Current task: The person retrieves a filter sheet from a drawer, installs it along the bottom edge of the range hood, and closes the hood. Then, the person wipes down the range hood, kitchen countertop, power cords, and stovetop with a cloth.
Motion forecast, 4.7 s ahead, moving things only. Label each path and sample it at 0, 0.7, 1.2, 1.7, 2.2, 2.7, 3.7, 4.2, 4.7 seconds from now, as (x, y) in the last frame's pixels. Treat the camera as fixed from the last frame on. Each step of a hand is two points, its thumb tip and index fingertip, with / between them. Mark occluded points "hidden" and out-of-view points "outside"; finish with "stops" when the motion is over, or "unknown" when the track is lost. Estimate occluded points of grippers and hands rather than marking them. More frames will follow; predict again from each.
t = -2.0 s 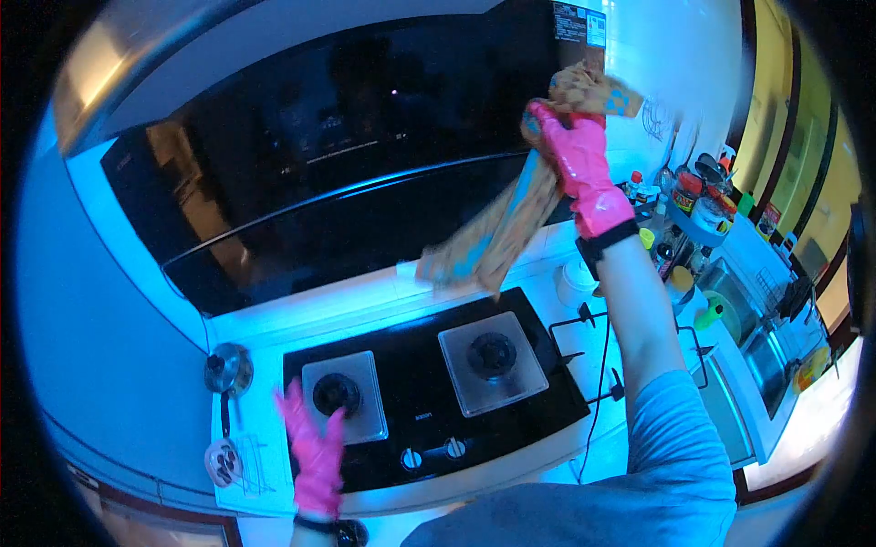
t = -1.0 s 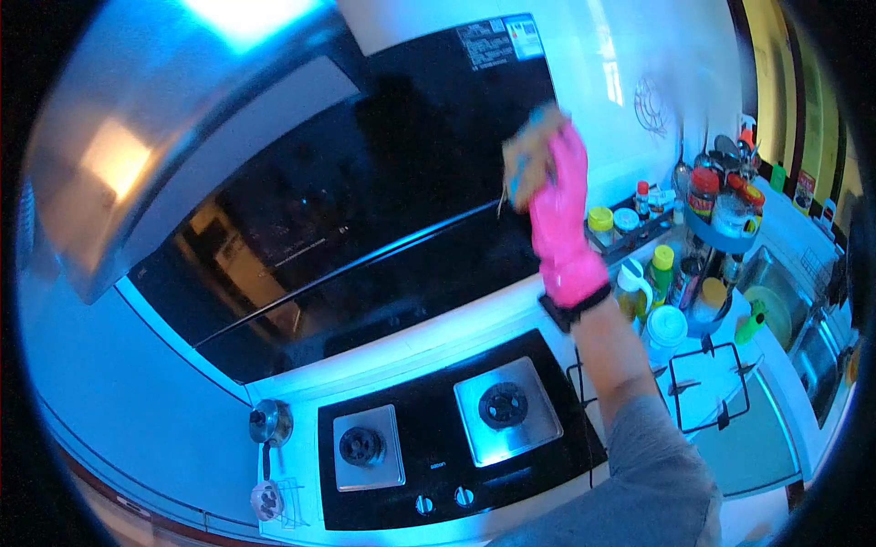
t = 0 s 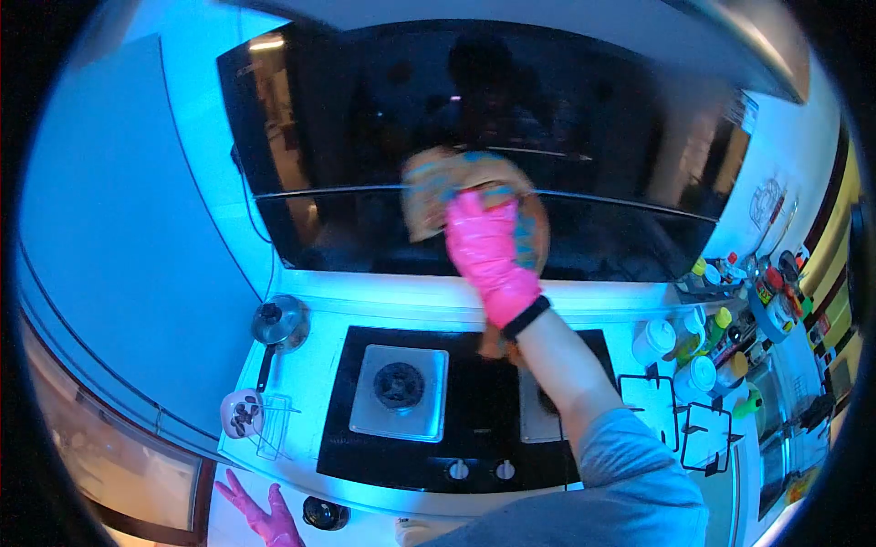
brown and blue patterned cloth: (472, 191) (412, 153) (300, 246) (470, 275) (528, 307) (532, 321) (554, 303) (446, 297) (651, 290)
left hand: (272, 488)/(226, 465) (219, 455)/(184, 428) (265, 458)/(233, 424) (299, 460)/(273, 447) (336, 459)/(316, 442) (331, 460)/(311, 446) (335, 468)/(321, 451) (327, 465)/(313, 450) (321, 476)/(304, 462)
right hand: (455, 212)/(454, 185) (421, 165)/(403, 140) (312, 272)/(298, 261) (492, 287)/(495, 271) (502, 315)/(519, 303) (560, 296)/(560, 296) (553, 276)/(552, 272) (461, 280)/(446, 272) (650, 271)/(655, 244)

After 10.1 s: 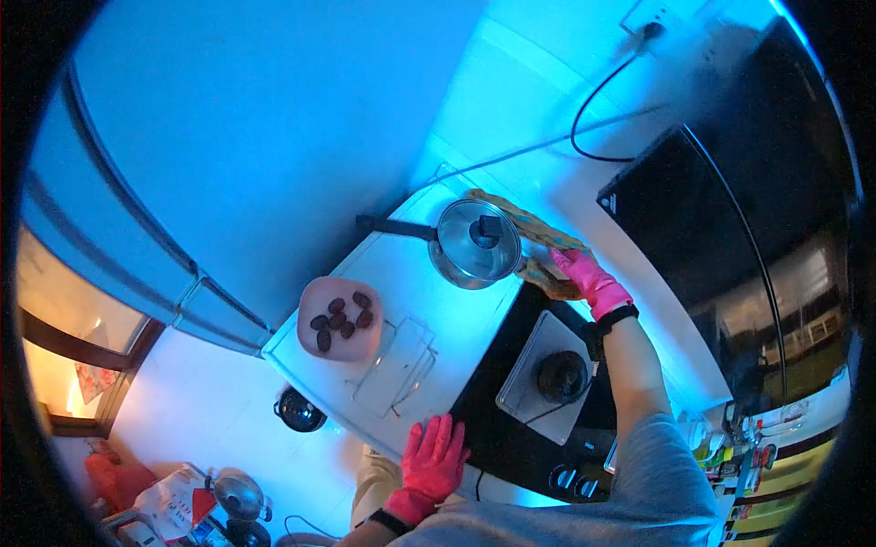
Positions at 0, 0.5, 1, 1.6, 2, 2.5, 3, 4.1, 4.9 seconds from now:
brown and blue patterned cloth: (541, 243) (540, 268) (521, 247) (453, 177) (471, 95) (444, 188) (441, 189) (448, 126) (444, 166)
steel saucepan with glass lid: (475, 243) (540, 278) (475, 253) (470, 259) stops
grey power cord: (541, 145) (541, 145) (541, 145) (535, 134) (564, 95) (554, 163) (544, 175) (545, 154) (535, 148)
left hand: (466, 451)/(460, 424) (495, 445)/(512, 399) (419, 223)/(420, 218) (443, 176)/(427, 144) (459, 144)/(448, 129) (444, 189)/(431, 190) (446, 198)/(435, 199) (432, 170)/(417, 183) (424, 160)/(413, 181)
right hand: (549, 251)/(549, 248) (554, 288)/(568, 263) (536, 261)/(543, 249) (458, 150)/(455, 134) (487, 81)/(485, 65) (443, 143)/(442, 124) (440, 151)/(433, 135) (484, 114)/(476, 91) (477, 157)/(473, 139)

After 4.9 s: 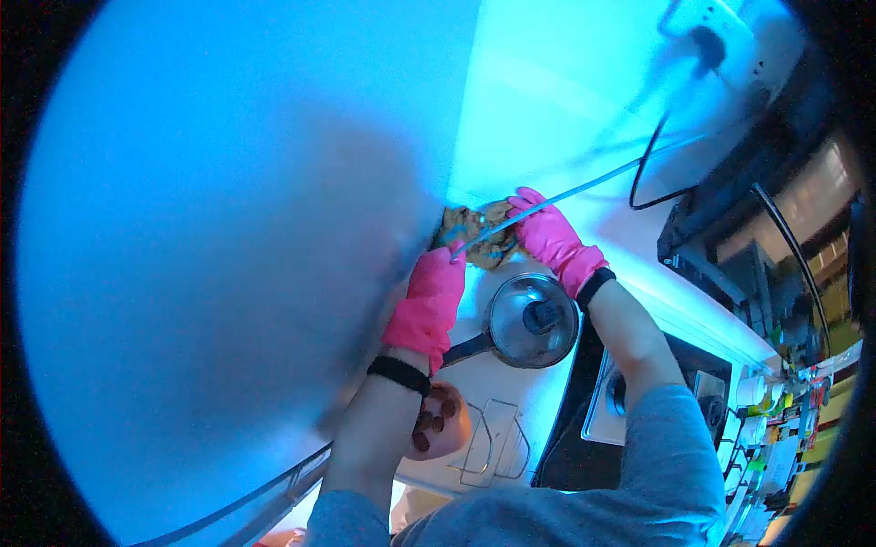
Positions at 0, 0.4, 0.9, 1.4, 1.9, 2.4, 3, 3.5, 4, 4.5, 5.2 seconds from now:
brown and blue patterned cloth: (479, 232) (519, 103) (470, 95) (470, 173) (513, 92) (458, 198) (525, 250) (593, 306) (554, 269) (521, 282) (584, 300)
steel saucepan with glass lid: (531, 320) (531, 320) (531, 320) (531, 320) (531, 320) (531, 320) (531, 320) (531, 320) (505, 321) (458, 319) (482, 291)
grey power cord: (575, 190) (572, 160) (574, 142) (585, 177) (585, 163) (567, 164) (565, 171) (571, 204) stops
left hand: (458, 237)/(451, 257) (451, 233)/(449, 251) (451, 230)/(454, 248) (447, 242)/(445, 256) (455, 243)/(455, 249) (452, 246)/(449, 249) (446, 238)/(442, 246) (503, 297)/(473, 277) (469, 377)/(451, 373) (429, 391)/(401, 386) (456, 348)/(431, 346)
right hand: (512, 211)/(502, 191) (560, 64)/(567, 34) (494, 51)/(493, 21) (493, 142)/(485, 129) (546, 53)/(548, 30) (463, 180)/(456, 170) (564, 266)/(554, 254) (595, 330)/(599, 322) (528, 297)/(520, 282) (519, 327)/(510, 314) (641, 293)/(645, 293)

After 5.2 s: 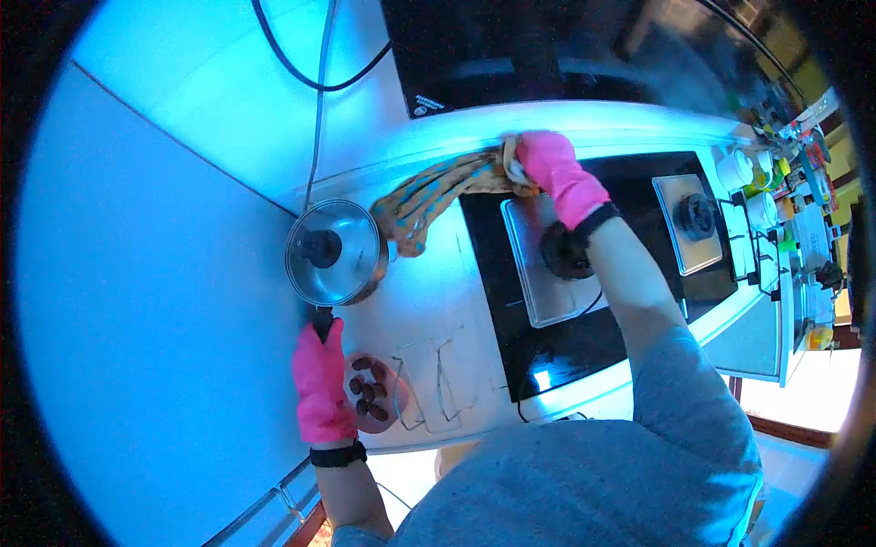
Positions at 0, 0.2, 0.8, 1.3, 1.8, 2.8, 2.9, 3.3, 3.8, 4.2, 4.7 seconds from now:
brown and blue patterned cloth: (445, 189) (423, 198) (417, 281) (427, 347) (552, 411) (621, 413) (566, 429) (368, 417) (610, 353) (632, 341) (503, 477)
small metal wire rack: (427, 387) (427, 387) (427, 387) (371, 399) (422, 331) (418, 316) stops
pink bowl of dates: (372, 392) (372, 392) (372, 392) (372, 392) (372, 392) (375, 444) (384, 476) (384, 519) (392, 402) (406, 404) (406, 404)
left hand: (336, 322)/(323, 331) (333, 317)/(320, 322) (453, 400)/(422, 375) (358, 433)/(326, 419) (418, 312)/(408, 313) (342, 458)/(335, 452) (352, 490)/(345, 484) (359, 531)/(352, 527) (354, 422)/(355, 408) (407, 445)/(379, 443) (418, 530)/(396, 527)
right hand: (503, 141)/(513, 136) (437, 203)/(461, 185) (441, 299)/(430, 274) (451, 378)/(439, 365) (599, 405)/(593, 385) (633, 406)/(631, 385) (593, 436)/(584, 407) (400, 463)/(380, 447) (624, 359)/(622, 346) (636, 346)/(634, 335) (496, 473)/(506, 462)

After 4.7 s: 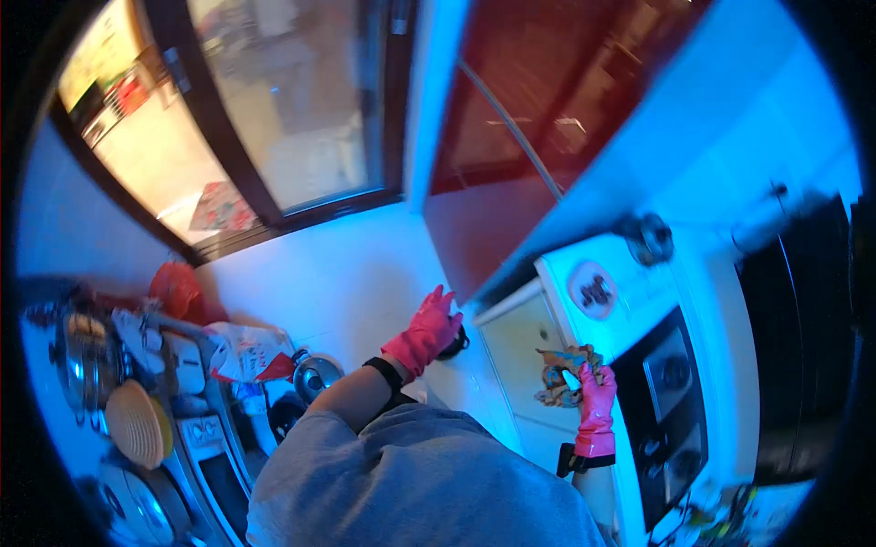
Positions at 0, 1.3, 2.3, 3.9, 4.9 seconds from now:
brown and blue patterned cloth: (565, 375) (599, 408) (623, 518) (640, 521) (633, 524)
left hand: (457, 314)/(448, 290) (561, 389)/(572, 366) (591, 438)/(598, 417) (653, 413)/(660, 402) (641, 413)/(649, 400)
right hand: (585, 361)/(591, 367) (631, 392)/(632, 401) (632, 492)/(636, 488) (644, 520)/(643, 517) (626, 534)/(635, 523)

